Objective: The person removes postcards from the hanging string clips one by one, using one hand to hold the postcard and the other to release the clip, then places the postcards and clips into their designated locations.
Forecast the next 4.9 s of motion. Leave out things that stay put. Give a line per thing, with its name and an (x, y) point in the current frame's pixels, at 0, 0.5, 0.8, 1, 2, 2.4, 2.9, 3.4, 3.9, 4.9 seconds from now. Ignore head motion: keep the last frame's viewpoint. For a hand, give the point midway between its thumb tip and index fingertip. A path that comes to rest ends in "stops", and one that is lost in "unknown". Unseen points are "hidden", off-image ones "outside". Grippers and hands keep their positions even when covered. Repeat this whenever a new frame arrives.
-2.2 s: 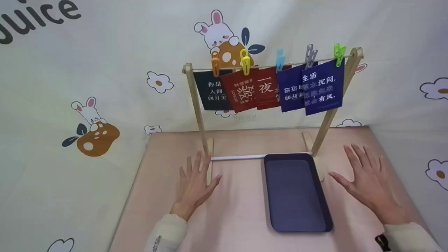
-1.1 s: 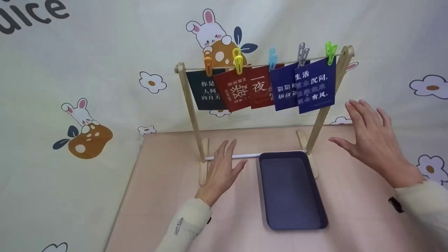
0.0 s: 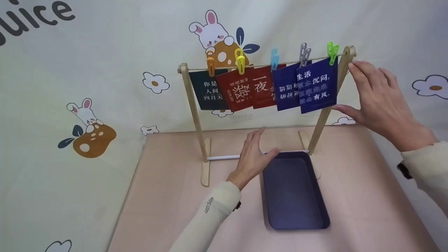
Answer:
blue postcard reading 生活…有风: (318, 85) (318, 85) (318, 85) (318, 85) (318, 85) (318, 86) (319, 86) (319, 88) (315, 98) (285, 125)
green clothespin: (333, 52) (333, 52) (333, 52) (333, 52) (333, 52) (332, 51) (333, 53) (331, 51) (330, 52) (309, 83)
left hand: (270, 139) (281, 133) (289, 130) (294, 128) (308, 114) (306, 111) (306, 113) (305, 116) (301, 125) (271, 149)
right hand: (342, 89) (340, 76) (339, 66) (336, 62) (326, 54) (325, 48) (327, 49) (328, 45) (327, 47) (308, 84)

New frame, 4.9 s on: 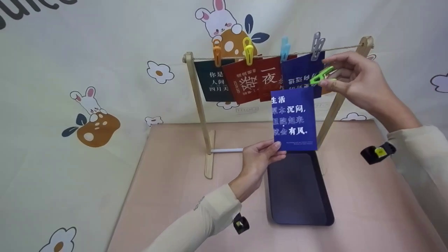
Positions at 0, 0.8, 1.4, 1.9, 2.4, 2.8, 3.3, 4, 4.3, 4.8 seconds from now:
blue postcard reading 生活…有风: (293, 120) (266, 151) (251, 163) (243, 171) (242, 173) (241, 175) (241, 174) (241, 174) (243, 174) (244, 177)
green clothespin: (321, 76) (298, 110) (290, 135) (289, 148) (289, 157) (288, 163) stops
left hand: (277, 144) (253, 174) (241, 183) (234, 190) (232, 191) (231, 192) (230, 191) (228, 192) (230, 190) (232, 183)
right hand: (320, 77) (299, 113) (292, 136) (290, 149) (291, 156) (291, 163) stops

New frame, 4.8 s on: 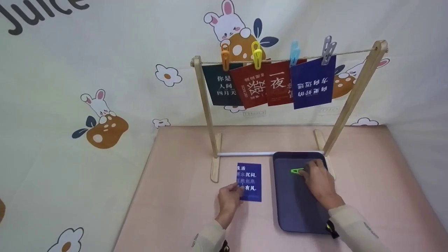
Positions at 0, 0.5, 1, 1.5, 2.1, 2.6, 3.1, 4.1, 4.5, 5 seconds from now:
blue postcard reading 向更好的方向迈进: (313, 83) (313, 83) (313, 83) (313, 83) (313, 83) (313, 83) (313, 83) (315, 85) (316, 89) (311, 100)
left hand: (238, 187) (252, 173) (264, 167) (273, 147) (286, 123) (289, 109) (294, 106) (299, 109) (301, 114) (295, 123)
right hand: (300, 170) (312, 154) (317, 142) (325, 123) (325, 93) (330, 65) (333, 41) (330, 42) (332, 39) (332, 44)

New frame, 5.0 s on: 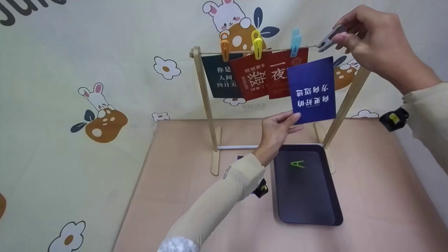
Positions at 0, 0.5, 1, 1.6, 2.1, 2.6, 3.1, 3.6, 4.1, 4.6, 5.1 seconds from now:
blue postcard reading 向更好的方向迈进: (312, 91) (290, 108) (283, 126) (266, 141) (260, 154) (255, 165) (250, 171) stops
gray clothespin: (331, 39) (311, 73) (307, 93) (297, 118) (292, 143) (292, 158) (296, 172) stops
left hand: (296, 115) (279, 130) (271, 146) (255, 157) (245, 168) (241, 178) (238, 183) (237, 184) (235, 182) (238, 173) (242, 150)
right hand: (335, 34) (316, 71) (310, 92) (300, 116) (292, 142) (293, 159) (298, 172) (301, 172) (301, 170) (299, 161) (303, 143)

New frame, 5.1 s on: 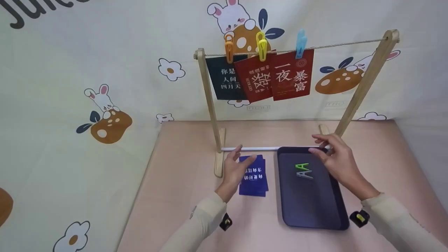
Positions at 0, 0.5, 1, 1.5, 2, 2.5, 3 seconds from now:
left hand: (246, 152) (258, 129) (269, 111) (269, 96) (271, 90) (276, 99) (276, 100)
right hand: (308, 145) (311, 111) (317, 66) (307, 31) (300, 27) (294, 33) (295, 37)

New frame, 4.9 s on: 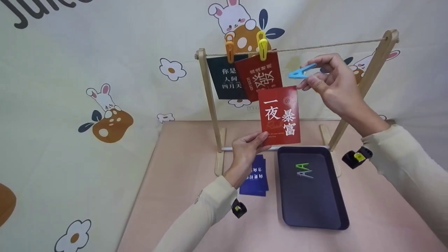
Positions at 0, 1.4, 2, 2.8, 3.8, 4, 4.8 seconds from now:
red postcard reading 一夜暴富: (279, 115) (254, 158) (253, 169) (249, 175) stops
light blue clothespin: (302, 72) (291, 140) (293, 163) (303, 182) stops
left hand: (263, 134) (242, 171) (242, 182) (238, 187) (239, 187) (240, 188) (243, 183)
right hand: (306, 72) (294, 142) (295, 164) (306, 183) (308, 185) (309, 185) (306, 173)

